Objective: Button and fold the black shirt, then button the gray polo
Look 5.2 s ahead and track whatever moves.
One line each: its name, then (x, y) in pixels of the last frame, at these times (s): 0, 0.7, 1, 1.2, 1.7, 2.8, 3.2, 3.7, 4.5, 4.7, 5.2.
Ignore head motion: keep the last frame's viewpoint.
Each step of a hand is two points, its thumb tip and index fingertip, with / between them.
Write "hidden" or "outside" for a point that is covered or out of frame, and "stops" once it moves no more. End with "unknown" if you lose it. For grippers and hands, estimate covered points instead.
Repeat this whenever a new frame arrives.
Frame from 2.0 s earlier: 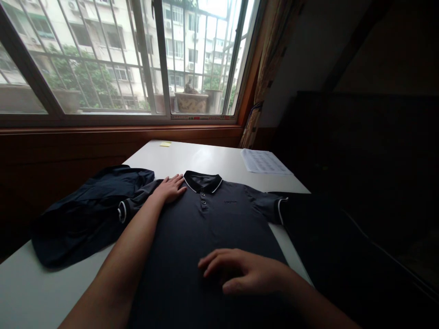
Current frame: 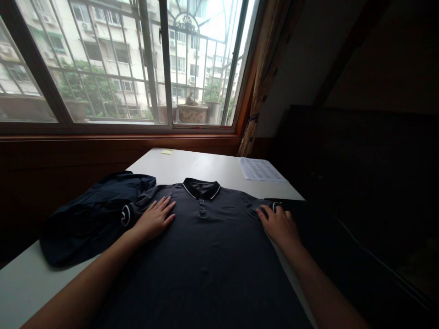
gray polo shirt with white-trimmed collar: (202, 254) (207, 247) (205, 242) (206, 239) (202, 240) (199, 241) (200, 240) (200, 241) (198, 238) (199, 236) (200, 235)
left hand: (174, 215)/(176, 203) (239, 219)/(241, 209) (241, 206)/(242, 198) (241, 202)/(242, 195) (236, 190)/(235, 195) (236, 194)/(238, 189) (229, 181)/(226, 179) (210, 185)/(211, 179) (204, 180)/(209, 182) (206, 180)/(211, 182) (216, 185)/(225, 184)
right hand: (259, 212)/(263, 207) (267, 207)/(261, 193) (262, 207)/(255, 192) (261, 207)/(252, 194) (250, 218)/(239, 204) (239, 227)/(230, 227) (253, 216)/(245, 212) (277, 218)/(268, 216) (230, 193)/(228, 189) (236, 193)/(233, 192) (246, 189)/(241, 187)

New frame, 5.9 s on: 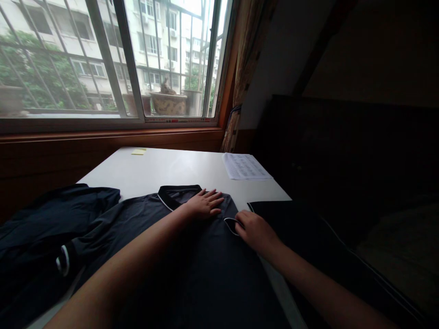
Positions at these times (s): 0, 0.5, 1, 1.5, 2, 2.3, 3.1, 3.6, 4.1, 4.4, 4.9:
left hand: (220, 211)/(225, 200) (223, 211)/(228, 208) (216, 195)/(220, 194) (221, 202)/(222, 188) (215, 221)/(213, 199) (203, 222)/(209, 204) (227, 210)/(228, 197) (225, 212)/(225, 202) (227, 211)/(226, 197) stops
right hand: (238, 222)/(237, 225) (249, 202)/(248, 205) (231, 239)/(223, 229) (249, 243)/(246, 235) (252, 243)/(247, 240) (252, 243)/(244, 236) (254, 249)/(245, 247) (238, 268)/(228, 245) (243, 258)/(232, 244) (242, 258)/(232, 243) (249, 253)/(240, 249)

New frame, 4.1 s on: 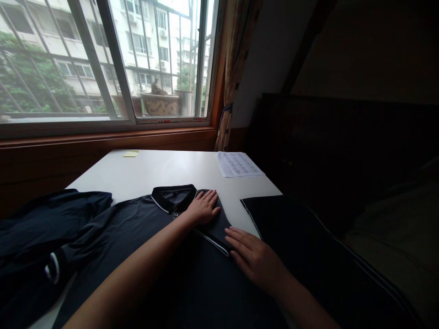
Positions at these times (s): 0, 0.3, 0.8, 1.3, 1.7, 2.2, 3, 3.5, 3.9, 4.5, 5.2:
left hand: (221, 209)/(219, 195) (221, 209)/(220, 195) (221, 208)/(220, 195) (219, 207)/(219, 194) (214, 209)/(215, 199) (218, 202)/(216, 190) (209, 197)/(207, 197) (212, 201)/(216, 196) (214, 199)/(215, 191) (221, 208)/(222, 195) (210, 199)/(207, 194)
right hand: (235, 252)/(224, 239) (235, 253)/(225, 239) (240, 247)/(233, 244) (238, 251)/(229, 247) stops

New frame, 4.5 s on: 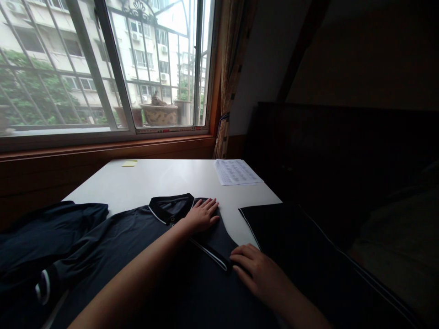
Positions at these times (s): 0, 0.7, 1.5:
left hand: (219, 218)/(220, 204) (208, 208)/(204, 204) (218, 213)/(215, 200)

